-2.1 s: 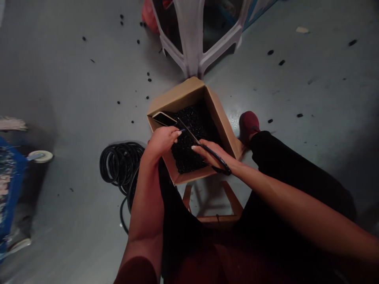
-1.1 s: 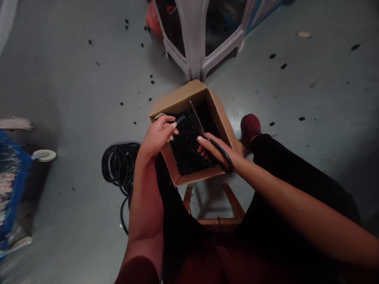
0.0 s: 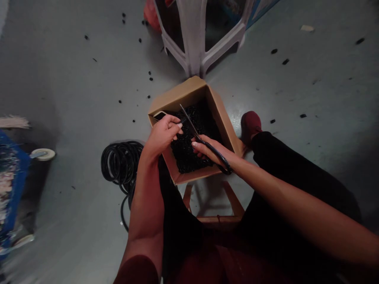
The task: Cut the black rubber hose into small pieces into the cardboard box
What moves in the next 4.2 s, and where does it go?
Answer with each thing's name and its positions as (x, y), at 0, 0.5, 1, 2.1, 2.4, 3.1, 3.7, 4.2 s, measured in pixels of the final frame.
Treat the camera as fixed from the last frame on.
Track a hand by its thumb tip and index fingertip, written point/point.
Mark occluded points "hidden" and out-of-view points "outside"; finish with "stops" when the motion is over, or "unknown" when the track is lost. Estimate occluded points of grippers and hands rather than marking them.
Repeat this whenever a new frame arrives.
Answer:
left hand: (181, 125)/(180, 123) (182, 128)/(182, 127) (184, 129)/(184, 128) (182, 130)/(180, 141) (179, 133)/(176, 144) (176, 133)/(178, 125) (173, 128)/(174, 124) (179, 129)/(179, 123)
right hand: (191, 144)/(191, 143) (191, 146)/(191, 143) (193, 144)/(196, 145) (195, 145)/(200, 148) (193, 147)/(200, 152) (195, 141)/(198, 146) (190, 148)/(193, 152) (190, 146)/(193, 151)

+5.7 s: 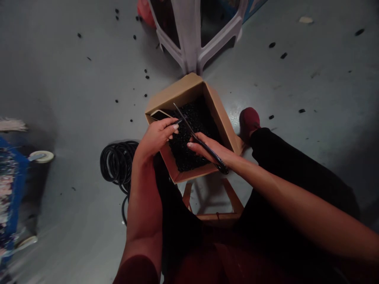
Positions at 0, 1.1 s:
left hand: (178, 126)/(182, 124) (178, 127)/(178, 137)
right hand: (187, 145)/(190, 144) (191, 144)/(197, 148)

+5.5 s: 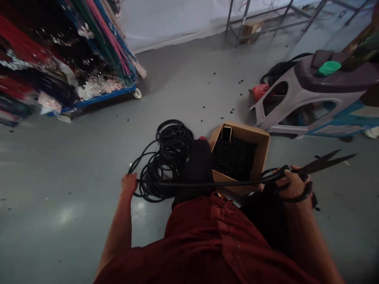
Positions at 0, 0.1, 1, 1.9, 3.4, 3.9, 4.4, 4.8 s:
large black-handled scissors: hidden hidden (270, 183) (261, 193) (256, 193) (251, 191) (248, 190) (255, 190)
coiled black rubber hose: (166, 162) (165, 162) (192, 156) (217, 157) (212, 157) (204, 155) (200, 154) (201, 154)
left hand: (136, 178)/(138, 175) (143, 185)/(145, 182) (237, 175)/(244, 171) (255, 179)/(252, 173) (253, 180)/(248, 175) (248, 179)/(244, 175) (244, 178)/(241, 176) (241, 179)/(242, 173)

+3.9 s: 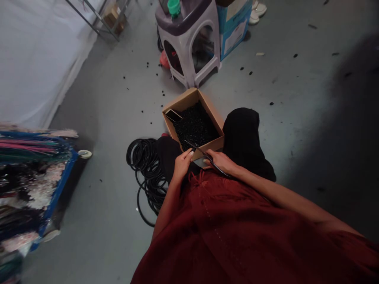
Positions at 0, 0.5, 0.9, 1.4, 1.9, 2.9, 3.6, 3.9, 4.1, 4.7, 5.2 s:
left hand: (192, 153)/(193, 149) (193, 152)/(194, 150) (191, 155)/(191, 148) (184, 157)/(183, 149) (185, 156)/(186, 150) (188, 158)/(189, 151) (191, 159)/(190, 150) (190, 160)/(196, 161) (190, 160)/(196, 162) (189, 160)/(191, 155) (190, 159)/(190, 155)

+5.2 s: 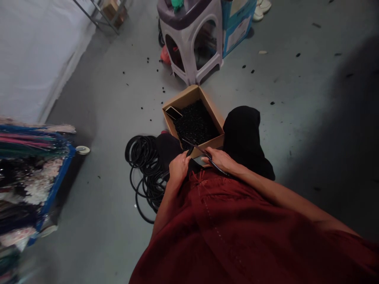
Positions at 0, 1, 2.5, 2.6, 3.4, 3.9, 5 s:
left hand: (190, 156)/(190, 153) (181, 153)/(179, 145) (183, 156)/(185, 150) (182, 156)/(185, 150) (185, 157)/(187, 151) (186, 156)/(189, 150) (184, 155)/(181, 147)
right hand: (202, 158)/(205, 156) (202, 155)/(203, 153) (199, 164)/(199, 151) (200, 163)/(199, 151) (197, 166)/(197, 152) (201, 161)/(200, 155) (202, 155)/(201, 151)

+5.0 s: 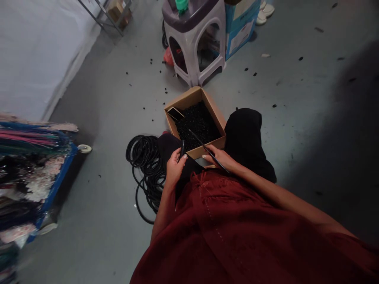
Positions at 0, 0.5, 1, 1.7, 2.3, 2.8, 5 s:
left hand: (186, 156)/(183, 148) (184, 157)/(184, 148) (188, 159)/(189, 150) (189, 157)/(191, 149) (187, 157)/(187, 148) (186, 156)/(187, 149) unknown
right hand: (203, 156)/(203, 152) (201, 164)/(199, 154) (200, 165)/(199, 153) (204, 160)/(204, 157) (204, 160)/(207, 158) (204, 162)/(203, 156) (206, 152)/(210, 155)

